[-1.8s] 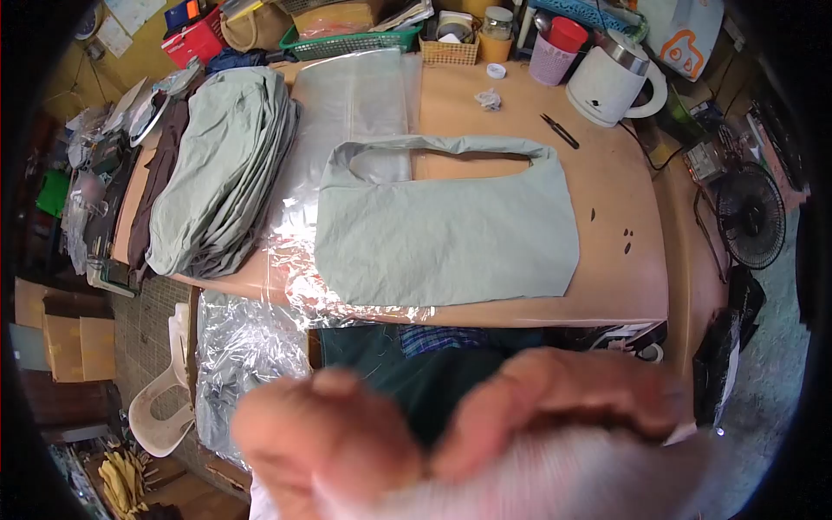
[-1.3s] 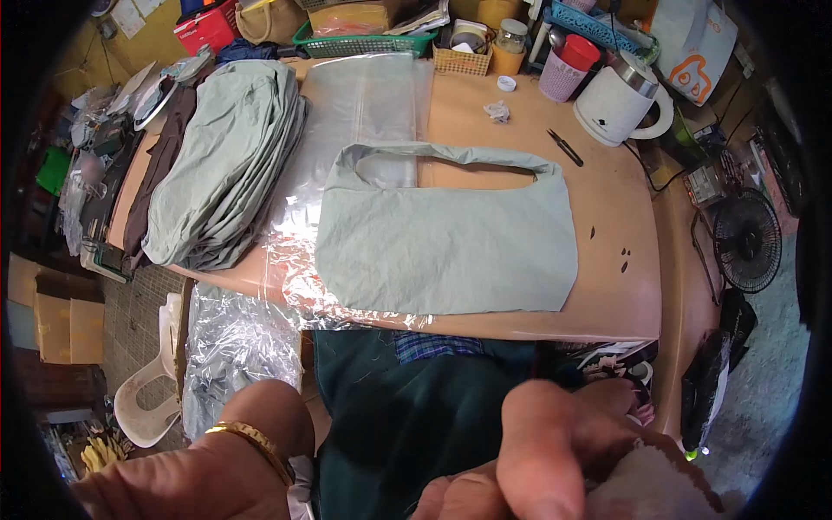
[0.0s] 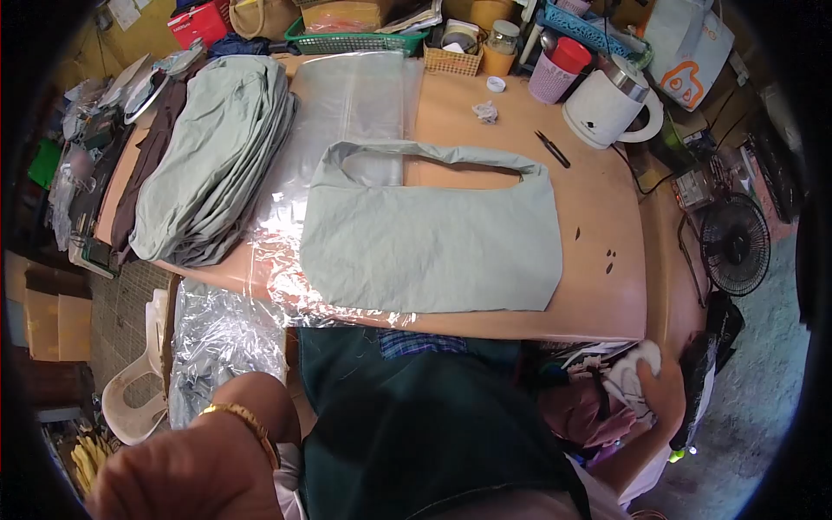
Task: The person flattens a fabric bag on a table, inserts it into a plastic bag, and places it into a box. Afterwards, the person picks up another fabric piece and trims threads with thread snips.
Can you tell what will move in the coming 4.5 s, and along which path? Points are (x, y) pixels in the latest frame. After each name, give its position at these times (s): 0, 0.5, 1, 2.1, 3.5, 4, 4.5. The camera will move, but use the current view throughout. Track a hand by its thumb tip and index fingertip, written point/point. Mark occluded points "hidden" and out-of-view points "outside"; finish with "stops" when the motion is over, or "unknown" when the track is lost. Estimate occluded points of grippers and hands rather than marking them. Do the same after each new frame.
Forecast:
pale green fabric shoulder bag: (432, 243) (432, 243) (446, 237) (458, 221) (454, 230) (480, 222) (487, 220)
clear plastic bag: (333, 182) (333, 182) (333, 182) (333, 182) (319, 169) (336, 163) (327, 173)
right hand: (641, 366)/(651, 347) (568, 237)/(591, 205) (487, 247)/(495, 200) (457, 266)/(465, 217) (263, 235)/(265, 232) (443, 254)/(445, 226) (307, 328)/(291, 319)

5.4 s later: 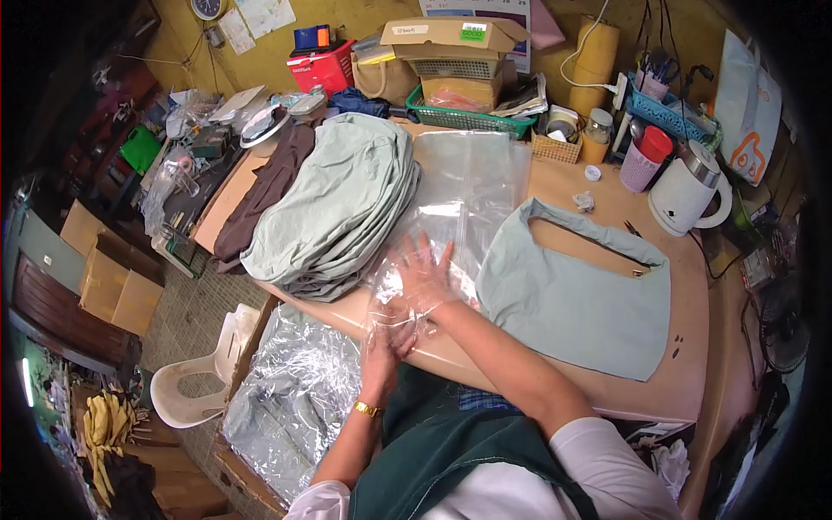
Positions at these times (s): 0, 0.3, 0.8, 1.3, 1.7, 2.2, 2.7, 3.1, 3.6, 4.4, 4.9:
clear plastic bag: (442, 240) (407, 289) (326, 408) (464, 359) (479, 351) (474, 345) (475, 348) (480, 331) (459, 345) (447, 343) (441, 351)
left hand: (381, 321)/(387, 310) (321, 382)/(341, 375) (189, 421)/(180, 405) (511, 297)/(498, 261) (523, 316)/(514, 303) (478, 289)/(470, 274) (478, 266)/(484, 277) (480, 270)/(488, 300) (466, 278)/(459, 305) (446, 269)/(463, 297) (463, 295)/(448, 307)
right hand: (387, 306)/(393, 249) (390, 291)/(402, 238) (367, 397)/(359, 377) (565, 329)/(559, 324) (594, 303)/(614, 251) (517, 300)/(527, 298) (491, 300)/(504, 300) (461, 326)/(483, 331) (485, 282)/(494, 289) (429, 347)/(455, 354) (470, 292)/(479, 297)

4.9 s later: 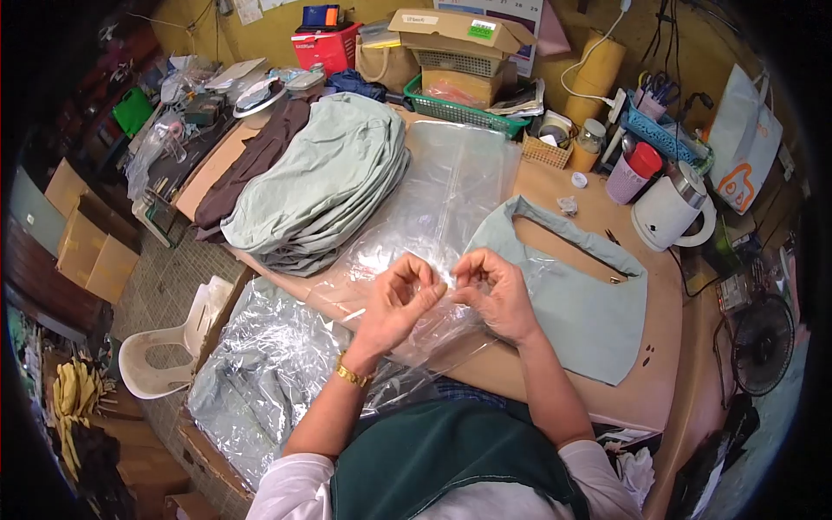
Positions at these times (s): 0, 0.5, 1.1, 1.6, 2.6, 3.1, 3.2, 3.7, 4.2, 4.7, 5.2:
clear plastic bag: (416, 331) (413, 345) (409, 338) (387, 304) (389, 319) (344, 318) (340, 319) (309, 326) (349, 323) (406, 341) (373, 310)
left hand: (444, 275)/(428, 286) (448, 306)/(439, 302) (430, 277)/(436, 286) (291, 213)/(319, 222) (353, 253)/(356, 279) (212, 202)/(235, 218) (216, 210)/(236, 228) (226, 252)/(243, 263) (257, 270)/(276, 293) (331, 339)/(338, 343) (274, 242)/(303, 243)
right hand: (451, 274)/(460, 280) (468, 268)/(476, 276) (456, 301)/(470, 305) (490, 356)/(496, 352) (495, 354)/(498, 338) (524, 413)/(502, 397) (532, 398)/(513, 383) (480, 350)/(499, 355) (484, 342)/(487, 341) (595, 282)/(580, 277) (517, 337)/(520, 338)

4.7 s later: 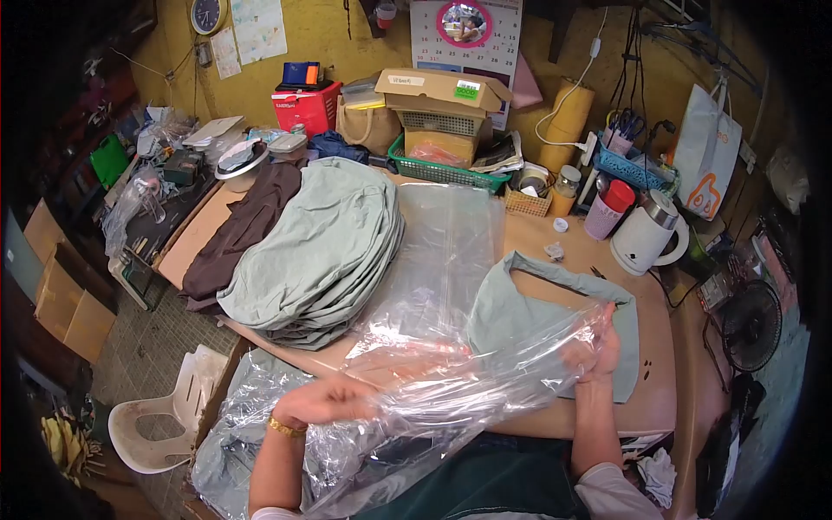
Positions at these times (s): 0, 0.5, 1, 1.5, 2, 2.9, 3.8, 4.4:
pale green fabric shoulder bag: (553, 328) (553, 328) (553, 328) (553, 328) (553, 328) (553, 328) (558, 345) (561, 338)
clear plastic bag: (449, 403) (413, 380) (413, 368) (404, 376) (412, 370) (458, 383) (453, 281) (499, 284)
left hand: (368, 412)/(373, 414) (299, 321)/(329, 321) (316, 317)/(330, 320) (303, 319)/(323, 331) (273, 304)/(305, 318) (339, 391)/(336, 385) (496, 340)/(496, 318) (550, 347)/(544, 321)
right hand: (605, 320)/(592, 319) (543, 380)/(545, 380) (545, 380)/(545, 384) (527, 421)/(521, 415) (524, 434)/(517, 429) (582, 420)/(569, 414) (580, 359)/(590, 330) (568, 364)/(587, 338)

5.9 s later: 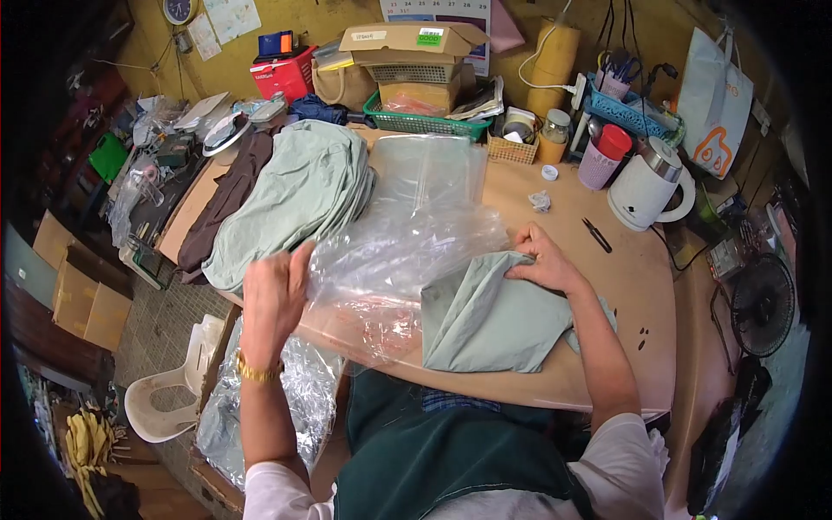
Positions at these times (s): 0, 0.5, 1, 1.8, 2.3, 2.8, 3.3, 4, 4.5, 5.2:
pale green fabric shoulder bag: (501, 316) (536, 297) (415, 257) (501, 288) (566, 335) (598, 360) (543, 277) (445, 294) (493, 295) (464, 273)
clear plastic bag: (403, 257) (428, 249) (418, 245) (492, 279) (560, 317) (572, 324) (548, 299) (471, 307) (527, 317) (479, 311)
left hand: (306, 246)/(297, 281) (355, 262)/(383, 213) (446, 335)/(486, 313) (493, 393)/(522, 364) (468, 432)/(489, 402) (513, 412)/(494, 400) (535, 426)/(511, 427) (589, 327)/(608, 291) (578, 465)/(639, 422) (478, 394)/(501, 380)
right hand: (509, 279)/(511, 262) (579, 291)/(567, 266) (455, 219)/(438, 209) (468, 312)/(450, 306) unknown

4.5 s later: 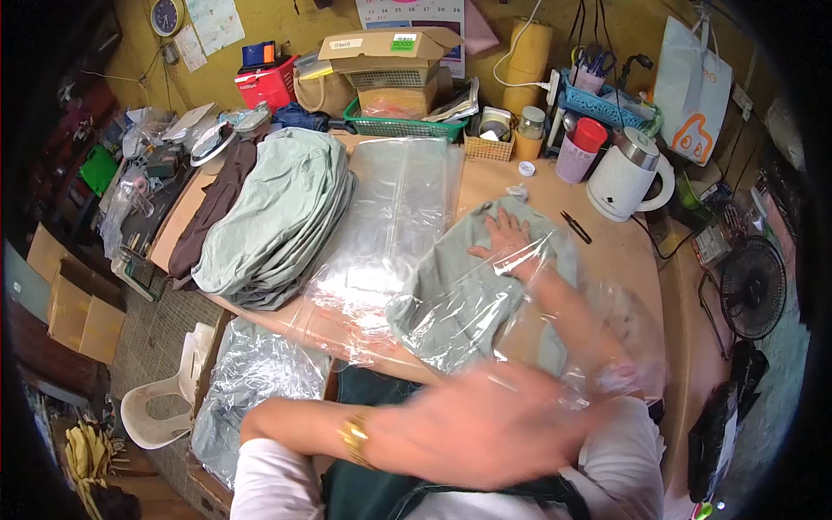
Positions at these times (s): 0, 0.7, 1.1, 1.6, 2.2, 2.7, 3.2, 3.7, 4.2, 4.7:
pale green fabric shoulder bag: (471, 289) (442, 267) (454, 284) (451, 297) (444, 303) (438, 310) (404, 241) (384, 259) (404, 232) (418, 296)
clear plastic bag: (501, 305) (456, 303) (465, 312) (458, 316) (466, 316) (452, 320) (443, 246) (429, 291) (475, 223) (447, 297)
left hand: (550, 446)/(606, 397) (458, 385)/(480, 370) (357, 310)/(366, 300) (374, 305)/(375, 299) (367, 300)/(365, 288) (355, 311)/(350, 312) (318, 230)/(330, 230) (295, 283)/(305, 284) (281, 258)/(291, 250) (391, 298)/(378, 256)
right hand: (469, 255)/(484, 221) (395, 286)/(382, 261) (411, 295)/(404, 282) (370, 329)/(361, 278) (445, 243)/(461, 209) (446, 301)/(455, 263) (474, 170)/(464, 164) (502, 368)/(474, 350) (645, 205)/(632, 206) (517, 300)/(509, 289)

